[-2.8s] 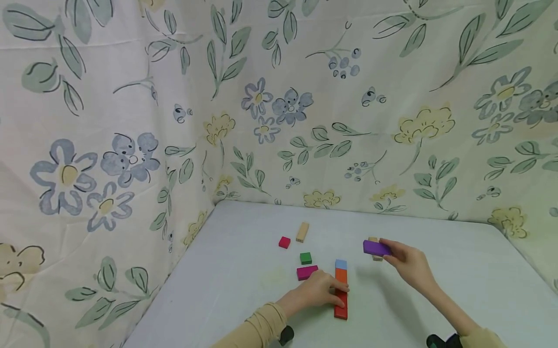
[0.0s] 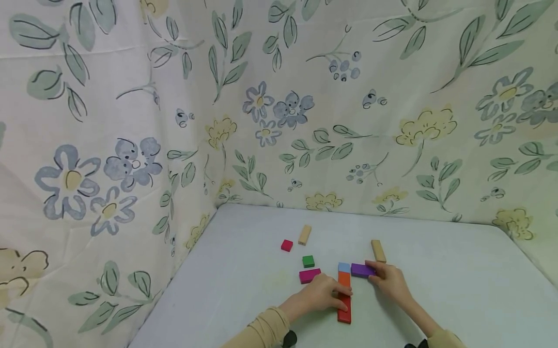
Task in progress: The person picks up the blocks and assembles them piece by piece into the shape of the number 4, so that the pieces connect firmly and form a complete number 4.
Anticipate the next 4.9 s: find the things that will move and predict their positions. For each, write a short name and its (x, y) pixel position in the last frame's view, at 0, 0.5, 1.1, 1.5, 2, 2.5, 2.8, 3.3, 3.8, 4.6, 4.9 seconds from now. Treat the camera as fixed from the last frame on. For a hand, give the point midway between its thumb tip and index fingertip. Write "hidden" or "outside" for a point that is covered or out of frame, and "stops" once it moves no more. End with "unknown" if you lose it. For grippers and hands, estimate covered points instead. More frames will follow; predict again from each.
right hand: (369, 272) (367, 273) (366, 273) (366, 273) (366, 273) (366, 272) (366, 270) (373, 258) (387, 247) (390, 259) (387, 263)

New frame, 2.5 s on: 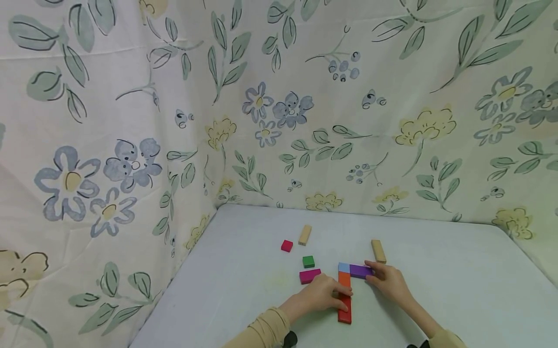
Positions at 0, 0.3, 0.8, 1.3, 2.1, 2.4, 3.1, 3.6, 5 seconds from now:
right hand: (366, 272) (366, 270) (373, 258) (387, 247) (391, 259) (387, 263) (384, 259) (384, 252) (382, 256)

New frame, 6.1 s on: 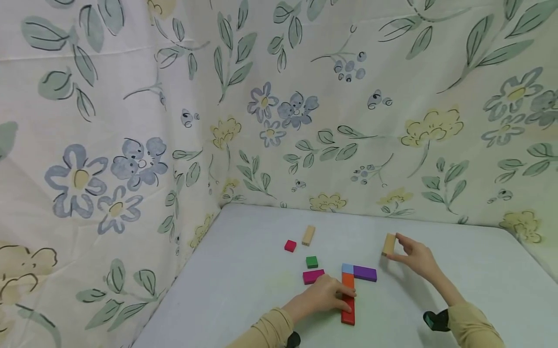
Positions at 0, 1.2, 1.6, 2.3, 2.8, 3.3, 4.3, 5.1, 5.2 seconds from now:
natural wood rectangular block: (389, 246) (381, 222) (373, 218) (359, 228) (353, 234) (351, 240) hidden (347, 251) (348, 251)
right hand: (394, 247) (387, 223) (378, 219) (363, 230) (356, 236) (354, 241) unknown

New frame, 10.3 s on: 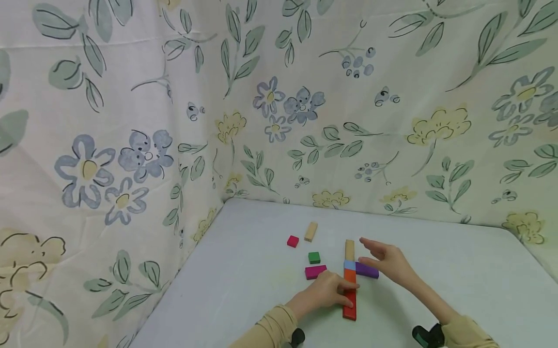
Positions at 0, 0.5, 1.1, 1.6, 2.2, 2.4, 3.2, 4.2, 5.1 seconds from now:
left hand: (358, 299) (358, 299) (358, 298) (358, 299) (358, 300) (358, 301) (348, 285) (314, 271) (312, 274)
right hand: (360, 250) (355, 268) (354, 275) stops

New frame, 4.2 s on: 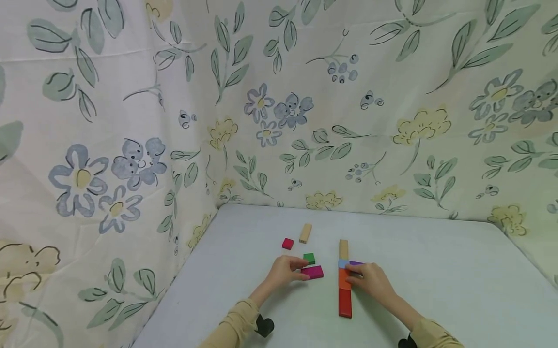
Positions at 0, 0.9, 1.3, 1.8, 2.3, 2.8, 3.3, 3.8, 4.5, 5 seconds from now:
magenta rectangular block: (312, 273) (312, 272) (312, 272) (314, 267) (317, 255) (323, 245) (326, 245) (326, 249) (328, 256) (328, 261)
left hand: (309, 272) (307, 275) (307, 274) (310, 269) (313, 256) (318, 244) (320, 245) (322, 249) (324, 256) (324, 259)

